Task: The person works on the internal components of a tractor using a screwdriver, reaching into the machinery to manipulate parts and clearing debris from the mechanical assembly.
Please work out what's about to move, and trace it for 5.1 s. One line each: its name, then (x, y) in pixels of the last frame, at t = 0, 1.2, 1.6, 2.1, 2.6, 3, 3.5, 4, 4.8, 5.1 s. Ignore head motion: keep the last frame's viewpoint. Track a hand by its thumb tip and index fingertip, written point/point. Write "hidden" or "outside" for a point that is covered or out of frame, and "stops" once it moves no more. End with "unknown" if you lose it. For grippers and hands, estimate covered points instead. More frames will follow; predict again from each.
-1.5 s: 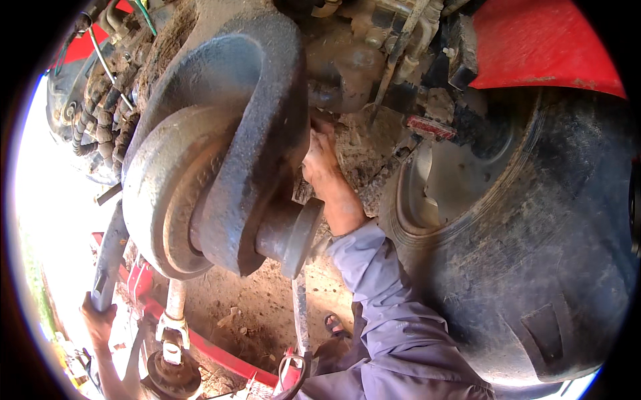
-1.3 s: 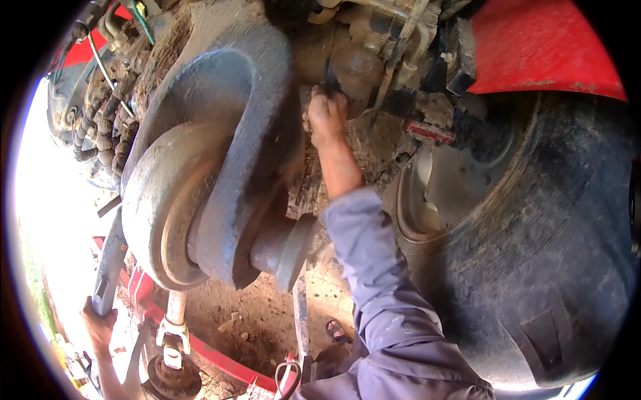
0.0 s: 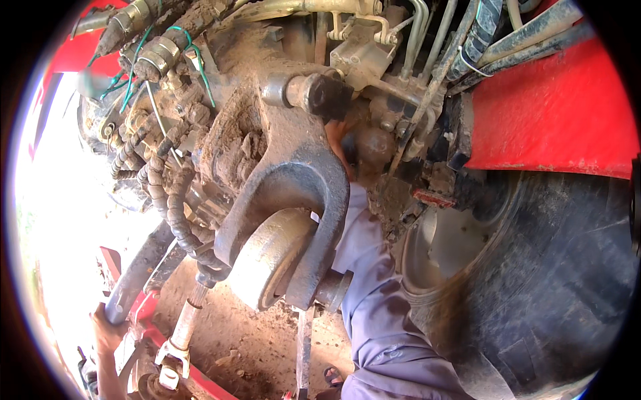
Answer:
screwdriver with blue-black handle: hidden (336, 113) (342, 133) (349, 156) (336, 164) (338, 145) (330, 143) (323, 135) (318, 131) (321, 139)
right hand: (328, 111)/(336, 110) (329, 167)/(328, 166) (340, 144)/(335, 150) (342, 167)/(343, 170) (328, 168)/(324, 182) (330, 147)/(325, 162) (316, 149)/(314, 164) (315, 136)/(307, 143) (325, 125)/(321, 126) (332, 118)/(325, 120)

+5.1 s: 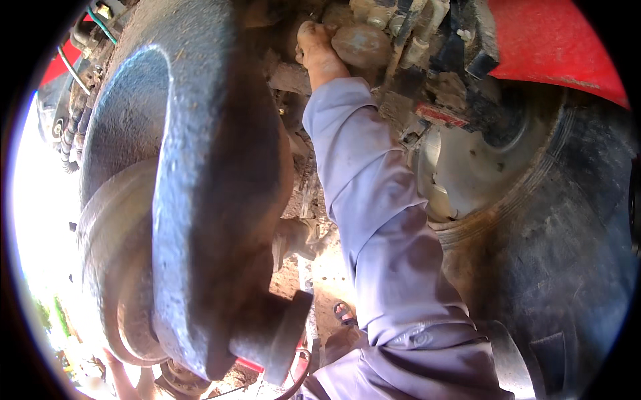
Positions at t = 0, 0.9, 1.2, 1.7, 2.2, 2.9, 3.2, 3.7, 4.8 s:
screwdriver with blue-black handle: (292, 51) (305, 79) (309, 26) (292, 39) (345, 16) hidden hidden hidden hidden
right hand: (305, 27)/(297, 31) (302, 91)/(298, 103) (302, 31)/(295, 36) (282, 43)/(280, 52) (327, 15)/(336, 17) (287, 21)/(286, 31) (299, 26)/(301, 24) (317, 31)/(311, 36) (295, 67)/(287, 83)

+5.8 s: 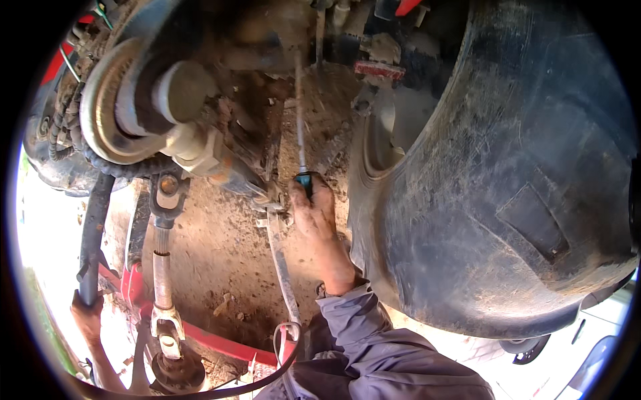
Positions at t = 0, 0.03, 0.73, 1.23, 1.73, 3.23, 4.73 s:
screwdriver with blue-black handle: (301, 145) (310, 147) (331, 90) (348, 75) (344, 65) (350, 58) (341, 83)
right hand: (294, 178)/(291, 179) (301, 181)/(297, 180) (322, 96)/(326, 98) (333, 78)/(333, 83) (331, 75)/(335, 80) (339, 67)/(343, 69) (343, 76)/(335, 79)

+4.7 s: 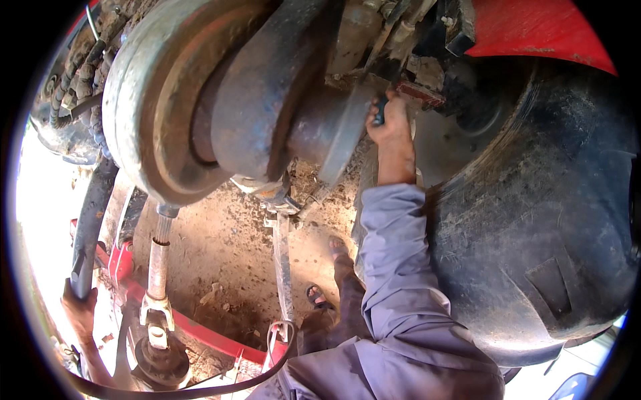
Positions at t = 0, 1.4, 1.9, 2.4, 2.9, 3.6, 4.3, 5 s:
screwdriver with blue-black handle: (386, 98) (369, 86) (370, 88) (375, 82) (394, 126) (393, 135) (398, 132) (393, 144)
right hand: (389, 92)/(380, 93) (376, 76)/(371, 77) (377, 72)/(368, 79) (362, 94)/(362, 101) (408, 128)/(393, 128) (408, 127)/(391, 127) (413, 124)/(401, 125) (404, 132)/(391, 134)

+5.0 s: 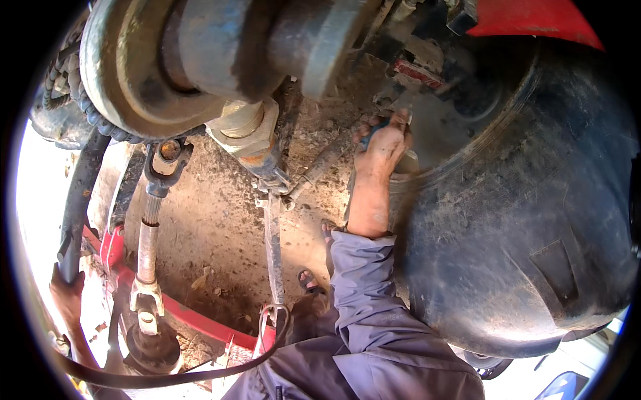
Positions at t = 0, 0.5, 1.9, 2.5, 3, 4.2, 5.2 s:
screwdriver with blue-black handle: (387, 121) (354, 133) (425, 77) (426, 79) (404, 78) (359, 79) (375, 56)
right hand: (398, 109)/(385, 111) (365, 117)/(353, 122) (436, 64)/(429, 63) (433, 63)/(426, 60) (423, 71)/(414, 66) (360, 89)/(354, 99) (360, 66)/(363, 70)

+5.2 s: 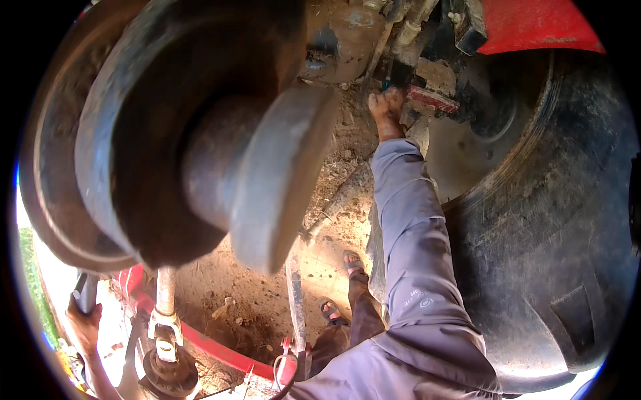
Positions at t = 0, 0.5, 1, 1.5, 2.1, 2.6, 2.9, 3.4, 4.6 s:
screwdriver with blue-black handle: (387, 82) (380, 95) (386, 81) (372, 138) (374, 97) (368, 114) (358, 95) hidden hidden
right hand: (373, 94)/(376, 98) (367, 100)/(371, 106) (374, 93)/(379, 92) (358, 153)/(363, 155) (382, 86)/(374, 87) (362, 115)/(365, 125) (371, 81)/(355, 85) (361, 89)/(363, 98) (390, 61)/(386, 65)

